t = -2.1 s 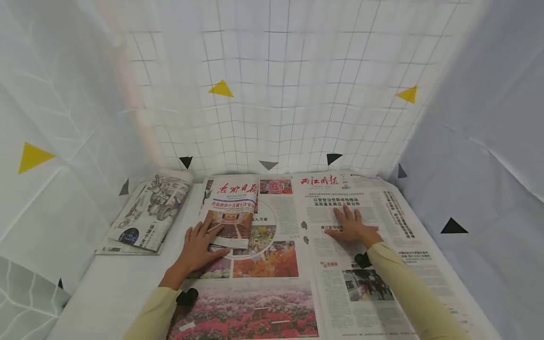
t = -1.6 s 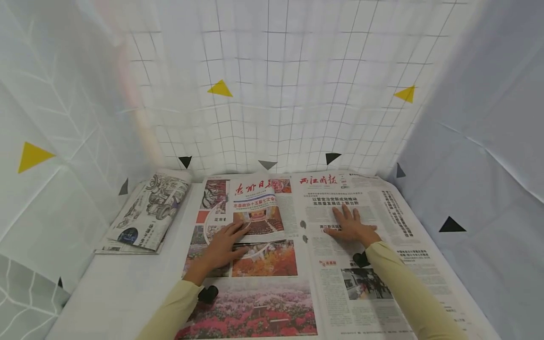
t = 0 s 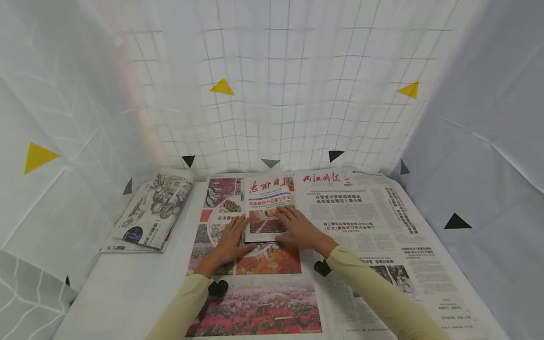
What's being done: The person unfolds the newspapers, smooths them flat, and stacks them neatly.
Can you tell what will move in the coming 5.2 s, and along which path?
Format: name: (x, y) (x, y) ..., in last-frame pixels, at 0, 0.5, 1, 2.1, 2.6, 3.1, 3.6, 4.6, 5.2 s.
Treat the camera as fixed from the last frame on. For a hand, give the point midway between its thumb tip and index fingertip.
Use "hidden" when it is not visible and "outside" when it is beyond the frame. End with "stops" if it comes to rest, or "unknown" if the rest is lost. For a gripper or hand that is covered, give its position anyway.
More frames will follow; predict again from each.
newspaper with red masthead and orange page: (271, 208) (273, 207) (275, 204) (278, 207) (279, 208) (280, 207) (290, 206) stops
right hand: (281, 225) (269, 232) (272, 229) (313, 183) (319, 192) (323, 199) (345, 213) (319, 221) (318, 221)

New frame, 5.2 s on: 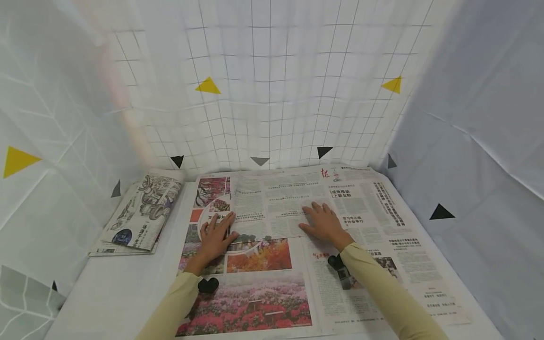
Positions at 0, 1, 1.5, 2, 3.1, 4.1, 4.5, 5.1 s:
left hand: (241, 224) (245, 226) (247, 229) (245, 226) (239, 218) (231, 217) (230, 217) (227, 218)
right hand: (308, 217) (303, 203) (295, 195) (291, 201) (275, 217) (331, 198) (326, 204) (326, 202)

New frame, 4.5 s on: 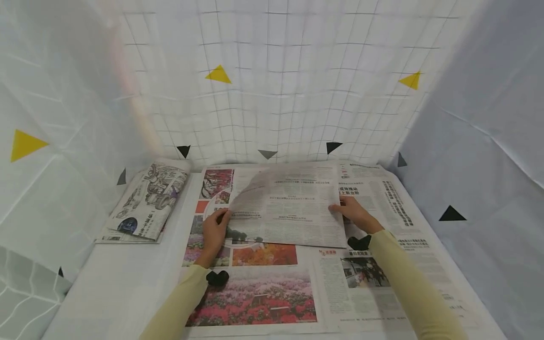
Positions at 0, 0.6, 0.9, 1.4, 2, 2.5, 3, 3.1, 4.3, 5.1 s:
newspaper with red masthead and orange page: (286, 204) (286, 201) (287, 200) (282, 207) (283, 225) (283, 224) (281, 231) (280, 231) (287, 241) (284, 236)
left hand: (237, 211) (233, 212) (234, 213) (232, 214) (231, 221) (233, 219) (232, 219) (230, 218) (238, 223) (234, 215)
right hand: (334, 202) (334, 199) (336, 198) (337, 203) (340, 215) (336, 221) (330, 230) (330, 229) (330, 218) (326, 209)

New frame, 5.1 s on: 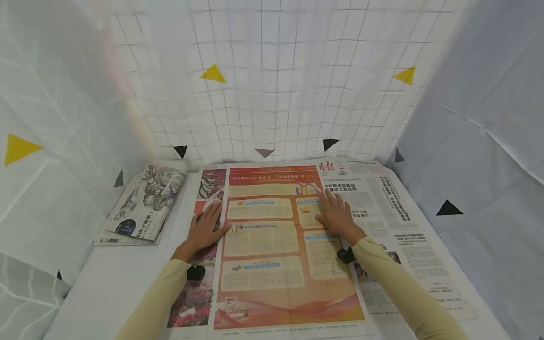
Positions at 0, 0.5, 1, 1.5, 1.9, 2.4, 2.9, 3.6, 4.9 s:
left hand: (232, 214) (231, 214) (230, 214) (230, 215) (232, 217) (229, 214) (229, 217) (229, 218) (213, 217)
right hand: (323, 206) (285, 214) (271, 213) (241, 214) (236, 208) (240, 209) (255, 208) (294, 202) (370, 194)

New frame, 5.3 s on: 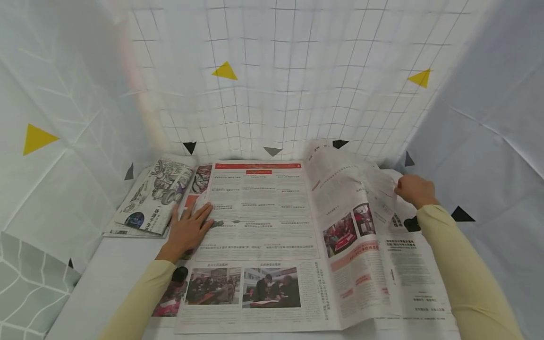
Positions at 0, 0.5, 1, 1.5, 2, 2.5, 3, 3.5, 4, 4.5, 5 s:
newspaper with red masthead and orange page: (310, 231) (314, 230) (314, 231) (313, 231) (325, 230) (331, 231) (330, 232) (315, 231) (312, 231) (325, 232) (325, 233)
left hand: (217, 213) (215, 214) (217, 214) (220, 215) (228, 214) (235, 214) (228, 215) (216, 212) (213, 212) (224, 216) (195, 210)
right hand: (407, 192) (432, 196) (419, 187) (357, 193) (351, 203) (359, 205) (356, 205) (345, 205) (343, 207) (354, 207) (355, 208)

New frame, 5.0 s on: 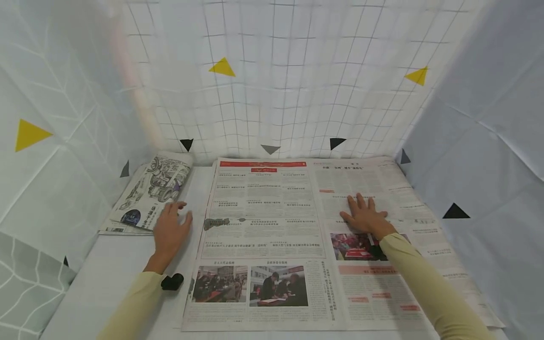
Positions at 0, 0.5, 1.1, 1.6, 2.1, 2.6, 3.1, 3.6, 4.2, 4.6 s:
newspaper with black-and-white illustration: (153, 192) (156, 191) (155, 193) (155, 192) (167, 191) (181, 196) (207, 199) (240, 200) (264, 198) (266, 198)
left hand: (192, 208) (141, 211) (138, 215) (127, 210) (159, 202) (196, 200) (232, 202) (274, 213) (304, 219) (303, 222)

